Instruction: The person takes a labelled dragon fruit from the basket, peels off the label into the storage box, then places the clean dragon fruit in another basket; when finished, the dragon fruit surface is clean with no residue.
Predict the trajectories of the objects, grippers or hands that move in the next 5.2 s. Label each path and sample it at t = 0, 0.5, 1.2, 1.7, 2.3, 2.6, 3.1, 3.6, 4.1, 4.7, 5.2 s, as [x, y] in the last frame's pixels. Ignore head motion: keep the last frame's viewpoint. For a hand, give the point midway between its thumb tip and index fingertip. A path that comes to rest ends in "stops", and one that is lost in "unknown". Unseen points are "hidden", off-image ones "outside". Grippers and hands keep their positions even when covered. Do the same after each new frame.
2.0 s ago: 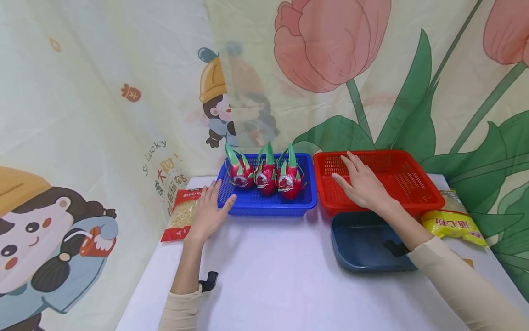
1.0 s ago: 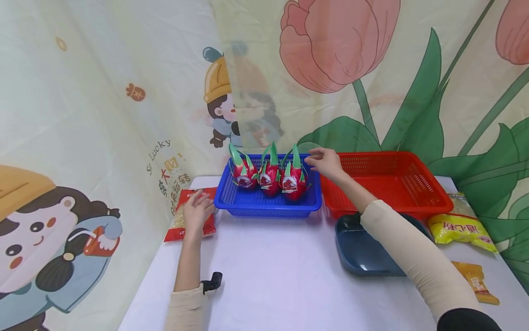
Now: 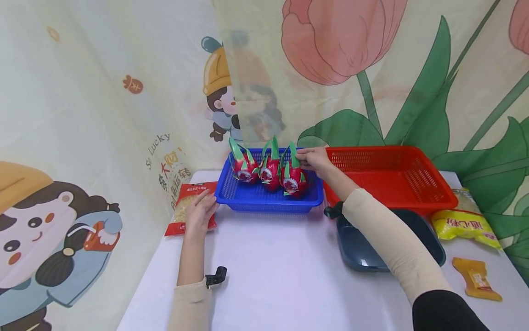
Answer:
red dragon fruit: [293, 178] [294, 176] [292, 180] [299, 196] [304, 218] [306, 228] [306, 241] [307, 245] stops
red and white fruit label: [290, 186] [289, 181] [289, 185] [296, 202] [302, 224] [304, 235] [303, 247] [308, 251] [312, 251] stops
left hand: [208, 193] [209, 193] [209, 192] [210, 192] [209, 192] [210, 192] [210, 192] [210, 192] [206, 195] [229, 200] [271, 210]
right hand: [296, 153] [297, 148] [299, 144] [307, 159] [312, 181] [315, 191] [313, 206] [312, 209] [318, 210] [325, 220] [325, 234]

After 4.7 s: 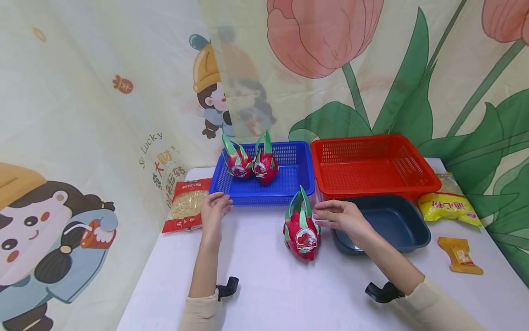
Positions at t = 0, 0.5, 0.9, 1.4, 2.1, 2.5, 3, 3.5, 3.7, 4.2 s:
red and white fruit label: [306, 241] [306, 241] [306, 241] [307, 241] [304, 241] [304, 242] [302, 238] [310, 228] [315, 223] [329, 215]
left hand: [223, 194] [265, 202] [277, 207] [282, 209] stops
right hand: [316, 209] [317, 222] [315, 226] [311, 229] [309, 229] [308, 231] [307, 228] [314, 217] [319, 212] [331, 203]

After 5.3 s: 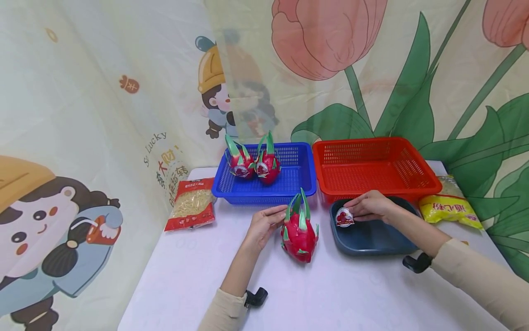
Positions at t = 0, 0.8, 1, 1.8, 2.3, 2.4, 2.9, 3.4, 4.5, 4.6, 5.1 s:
red dragon fruit: [299, 237] [300, 237] [300, 238] [300, 238] [299, 238] [299, 238] [296, 239] [299, 239] [328, 182] [330, 179] [337, 163]
left hand: [285, 210] [285, 211] [285, 211] [285, 211] [285, 211] [285, 211] [282, 212] [280, 209] [294, 200] [297, 199] [310, 200]
right hand: [347, 208] [353, 215] [353, 213] [323, 202] [311, 207] [309, 209] [303, 210] [302, 210] [340, 154] [343, 150] [348, 136]

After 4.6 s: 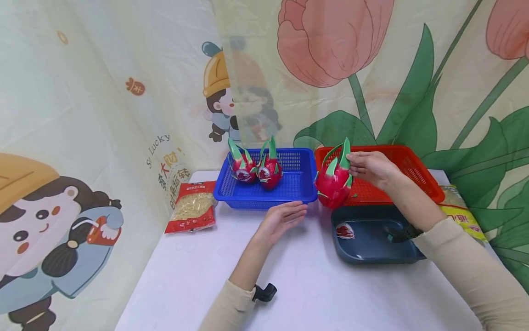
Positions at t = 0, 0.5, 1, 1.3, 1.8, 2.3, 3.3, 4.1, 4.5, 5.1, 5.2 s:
red dragon fruit: [333, 185] [340, 168] [343, 165] [341, 164] stops
left hand: [298, 204] [312, 205] [321, 201] [324, 198] [324, 198] [323, 198] [299, 209] [260, 204] stops
right hand: [345, 156] [351, 143] [354, 142] [351, 141] [341, 144] [336, 148] [307, 142] [277, 147] [274, 147] [276, 153] [276, 153]

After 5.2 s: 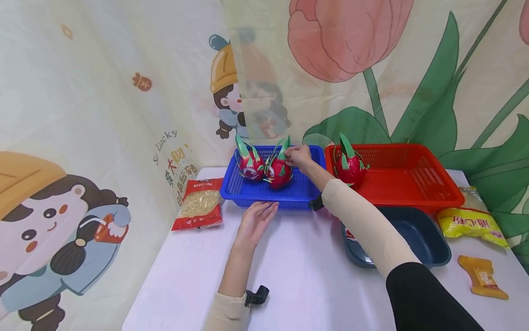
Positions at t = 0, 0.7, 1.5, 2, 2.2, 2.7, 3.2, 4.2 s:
red dragon fruit: [279, 171] [279, 168] [295, 181] [299, 204] [302, 215] [305, 237] [305, 244] [304, 244]
red and white fruit label: [269, 172] [269, 170] [287, 186] [293, 211] [297, 222] [301, 245] [299, 251] [298, 247]
left hand: [265, 204] [265, 203] [266, 201] [266, 201] [266, 202] [266, 201] [266, 204] [283, 208]
right hand: [284, 151] [285, 144] [304, 153] [309, 174] [311, 185] [313, 206] [310, 214] [319, 210]

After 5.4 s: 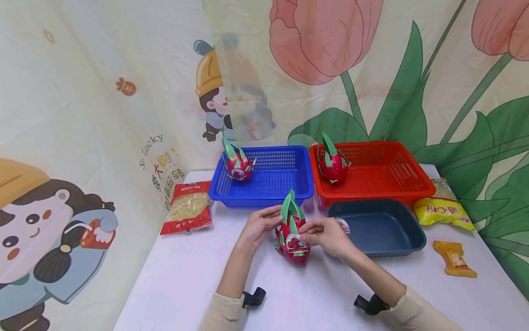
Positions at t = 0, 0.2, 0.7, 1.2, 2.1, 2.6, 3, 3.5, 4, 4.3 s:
red and white fruit label: [297, 245] [297, 245] [296, 242] [306, 233] [325, 217] [344, 214] [353, 220] [361, 223] stops
right hand: [299, 236] [299, 236] [300, 232] [310, 224] [327, 208] [347, 205] [355, 211] [363, 215] stops

